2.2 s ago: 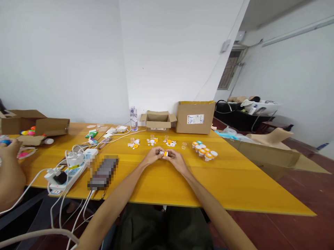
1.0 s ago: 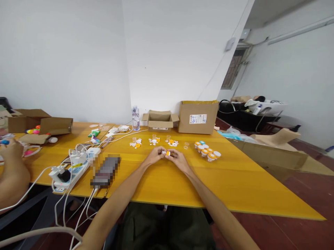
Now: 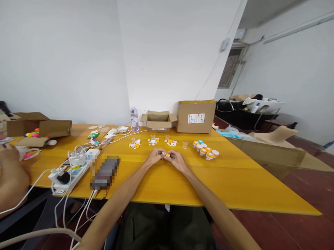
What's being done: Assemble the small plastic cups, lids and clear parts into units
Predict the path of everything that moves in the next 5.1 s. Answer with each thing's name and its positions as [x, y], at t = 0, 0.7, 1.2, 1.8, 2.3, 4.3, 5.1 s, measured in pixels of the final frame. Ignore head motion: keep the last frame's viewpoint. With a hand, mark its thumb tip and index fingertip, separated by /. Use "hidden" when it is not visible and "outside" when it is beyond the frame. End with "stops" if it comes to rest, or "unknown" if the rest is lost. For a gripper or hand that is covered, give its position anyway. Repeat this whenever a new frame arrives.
small orange-rimmed plastic cup: [168, 156] [166, 156] [166, 157] [166, 157] [178, 156] stops
small white plastic piece: [164, 153] [163, 155] [164, 155] [157, 147] [159, 149] [161, 154] [161, 154]
left hand: [167, 156]/[166, 156] [167, 158]/[166, 156] [166, 157]/[167, 157] [160, 148]/[159, 147] [161, 149]/[161, 150] [164, 154]/[163, 155] [165, 154]/[162, 153]
right hand: [163, 157]/[165, 156] [162, 159]/[164, 157] [164, 159]/[165, 157] [162, 160]/[165, 157] [175, 159]/[178, 155] unknown

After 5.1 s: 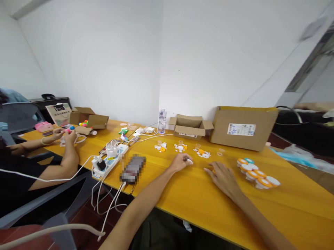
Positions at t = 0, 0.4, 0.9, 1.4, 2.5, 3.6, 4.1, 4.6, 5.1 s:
left hand: [194, 164]/[191, 161] [193, 156]/[190, 156] [196, 160]/[193, 158] stops
right hand: [204, 167]/[206, 167] [189, 157]/[188, 159] [194, 158]/[194, 161] [195, 158]/[192, 164] stops

